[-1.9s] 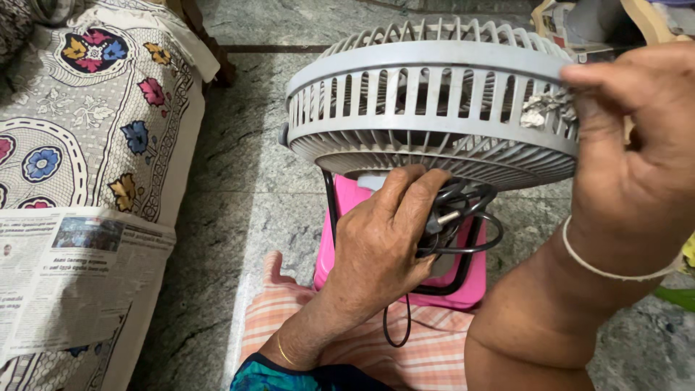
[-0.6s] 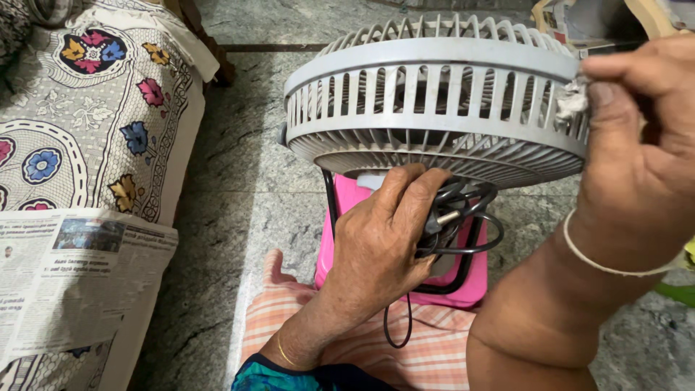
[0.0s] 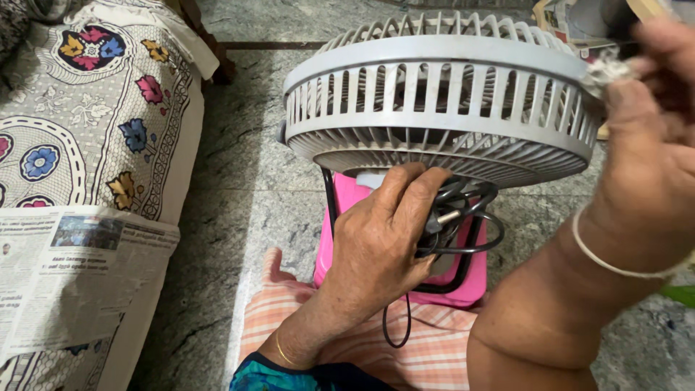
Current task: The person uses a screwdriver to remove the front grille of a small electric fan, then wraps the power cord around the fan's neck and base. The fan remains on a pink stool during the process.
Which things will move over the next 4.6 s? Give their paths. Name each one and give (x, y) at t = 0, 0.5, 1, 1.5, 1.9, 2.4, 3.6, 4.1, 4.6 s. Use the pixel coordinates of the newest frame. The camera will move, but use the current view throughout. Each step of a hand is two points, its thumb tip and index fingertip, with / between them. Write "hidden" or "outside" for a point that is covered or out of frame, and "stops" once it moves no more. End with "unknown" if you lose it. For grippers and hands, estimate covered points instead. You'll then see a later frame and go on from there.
black power cord with plug: (456, 214) (450, 213) (454, 215) (449, 212) (445, 211) (447, 209) (443, 211) stops
small crumpled paper wad: (606, 73) (569, 77) (596, 68) (604, 92) (588, 122) (595, 106) (574, 151) (563, 165) (569, 181)
left hand: (432, 234)/(442, 170) (435, 231)/(436, 170) (434, 232)/(440, 171) (430, 233)/(436, 173) (428, 226)/(434, 167) (429, 218)/(434, 165) (427, 214)/(436, 177) (418, 226)/(429, 184) (424, 224)/(429, 181)
right hand: (611, 91)/(633, 59) (586, 97)/(592, 79) (579, 97)/(584, 87) (602, 90)/(608, 84) (591, 114)/(592, 109) (593, 107)/(601, 96) (582, 164)/(587, 161) (572, 171)/(581, 168) (577, 176)/(587, 173)

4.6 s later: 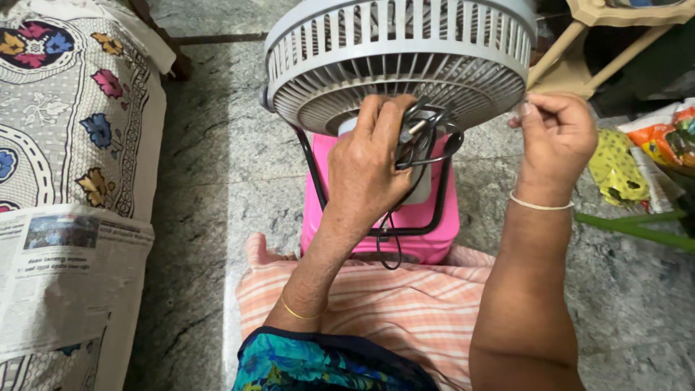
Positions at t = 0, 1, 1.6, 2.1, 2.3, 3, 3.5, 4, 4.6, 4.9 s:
black power cord with plug: (422, 133) (433, 130) stops
small crumpled paper wad: (519, 111) (467, 36) (523, 30) (526, 39) (517, 40) (521, 46) (534, 41) (525, 45) stops
left hand: (407, 146)/(410, 98) (416, 152)/(419, 92) (421, 150)/(422, 92) (412, 155)/(421, 93) (412, 157)/(419, 93) (412, 153)/(418, 90) (411, 151)/(419, 92) (415, 153)/(419, 93) (417, 151)/(422, 92) (412, 153)/(420, 93)
right hand: (525, 106)/(532, 101) (472, 35)/(484, 39) (512, 55)/(526, 39) (525, 67)/(531, 49) (518, 64)/(527, 48) (526, 58)/(527, 46) (529, 47)/(547, 25) (521, 55)/(534, 40) (535, 43)/(550, 34) (545, 56)/(542, 37)

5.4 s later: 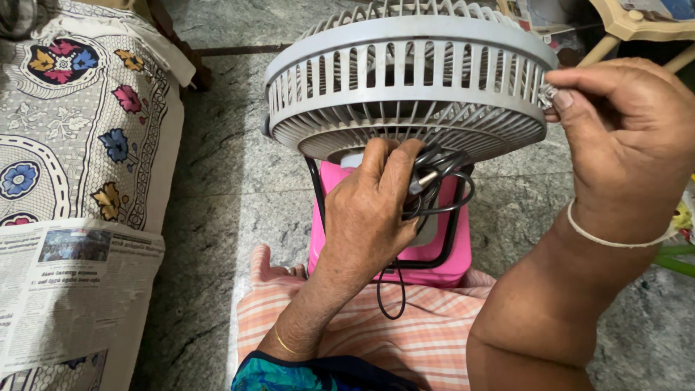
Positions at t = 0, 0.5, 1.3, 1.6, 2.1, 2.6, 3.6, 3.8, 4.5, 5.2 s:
small crumpled paper wad: (547, 97) (540, 99) (519, 96) (468, 100) (507, 87) (521, 96) (539, 97) (502, 100) (542, 111) (507, 100)
right hand: (561, 95)/(559, 83) (549, 112)/(553, 100) (517, 115)/(528, 98) (460, 100)/(471, 112) (502, 99)/(506, 99) (532, 117)/(537, 110) (552, 121)/(549, 109) (512, 114)/(511, 113) (541, 123)/(551, 103) (512, 106)/(515, 101)

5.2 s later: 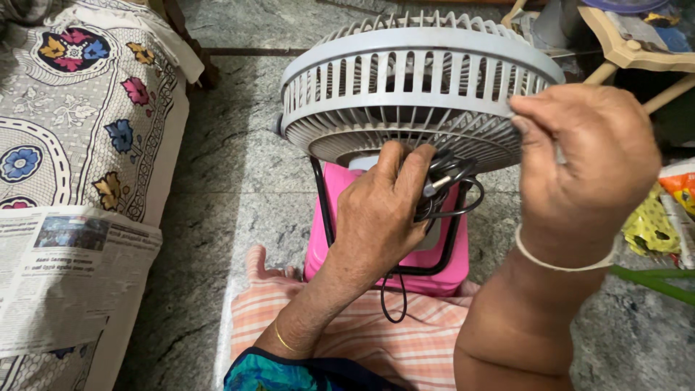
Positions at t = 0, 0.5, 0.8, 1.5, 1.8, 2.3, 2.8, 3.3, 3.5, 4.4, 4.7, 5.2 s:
black power cord with plug: (445, 186) (443, 188) (447, 188) (446, 186) (448, 187) (444, 187) (450, 189) (443, 184) (447, 191) (434, 192) (441, 199) (445, 198)
small crumpled paper wad: (515, 110) (487, 110) (493, 106) (522, 105) (499, 96) (532, 93) (494, 73) (472, 87) (441, 84) (364, 73) hidden hidden
left hand: (417, 204)/(428, 148) (419, 207)/(426, 151) (421, 205)/(428, 150) (419, 200)/(428, 148) (420, 199)/(427, 146) (424, 195)/(426, 150) (418, 204)/(427, 149) (417, 204)/(418, 149) (414, 203)/(417, 150) (412, 206)/(414, 162) (416, 199)/(419, 169) (428, 214)/(422, 174)
right hand: (519, 115)/(522, 111) (489, 115)/(498, 109) (488, 114)/(494, 102) (512, 119)/(520, 114) (502, 95)/(509, 96) (516, 123)/(536, 105) (505, 86)/(523, 74) (477, 79)/(488, 78) (461, 88)/(456, 98) (407, 86)/(387, 84) (351, 102)/(334, 101) (324, 104)/(309, 95)

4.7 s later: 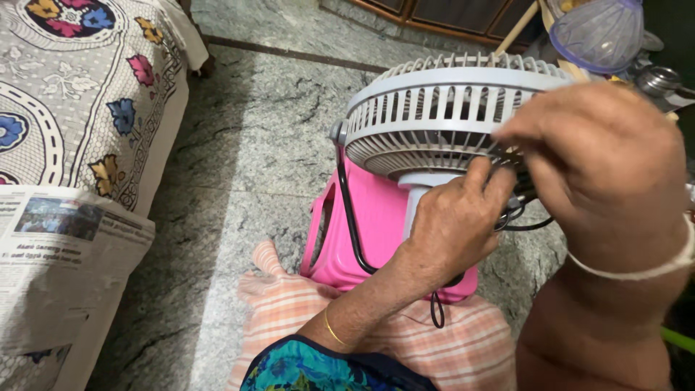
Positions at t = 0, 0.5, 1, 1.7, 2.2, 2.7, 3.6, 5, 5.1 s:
black power cord with plug: (514, 212) (509, 212) (516, 210) (513, 220) (528, 216) (535, 203) (524, 209) (504, 222) (502, 224)
small crumpled paper wad: hidden hidden hidden hidden hidden hidden (525, 95) (618, 161) (617, 162)
left hand: (483, 210)/(500, 183) (487, 224)/(493, 188) (489, 219)/(491, 201) (495, 213)/(494, 216) (501, 209)/(503, 206) (495, 199)/(498, 193) (485, 211)/(500, 184) (489, 230)/(507, 186) (494, 230)/(506, 187)
right hand: (510, 118)/(505, 115) (487, 115)/(487, 105) (449, 106)/(441, 96) (424, 125)/(408, 120) (389, 143)/(373, 132) (421, 94)/(410, 84) (550, 102)/(542, 89) (607, 169)/(628, 164) (611, 166)/(633, 161)

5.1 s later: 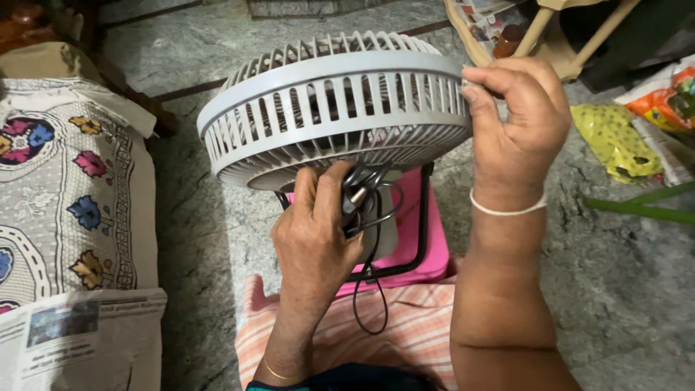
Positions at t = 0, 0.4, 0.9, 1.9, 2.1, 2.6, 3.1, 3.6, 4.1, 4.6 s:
black power cord with plug: (366, 200) (366, 202) (366, 200) (339, 211) (332, 218) (338, 222) (354, 211) (320, 330) (328, 281) (476, 220)
small crumpled paper wad: (467, 83) (473, 95) (460, 98) (415, 157) (418, 186) hidden hidden hidden hidden hidden
left hand: (368, 207)/(346, 165) (367, 210)/(348, 167) (364, 208)/(346, 164) (336, 219)/(316, 175) (338, 227)/(309, 192) (340, 232)/(306, 197) (370, 215)/(349, 171) (317, 350)/(243, 204) (285, 333)/(334, 200) (375, 321)/(398, 223)
right hand: (467, 87)/(478, 75) (476, 100)/(482, 87) (463, 110)/(473, 102) (422, 156)/(427, 146) (431, 189)/(431, 177) (392, 208)/(394, 206) (418, 250)/(421, 221) (305, 343)/(317, 275) (333, 367)/(346, 244) (426, 254)/(463, 195)

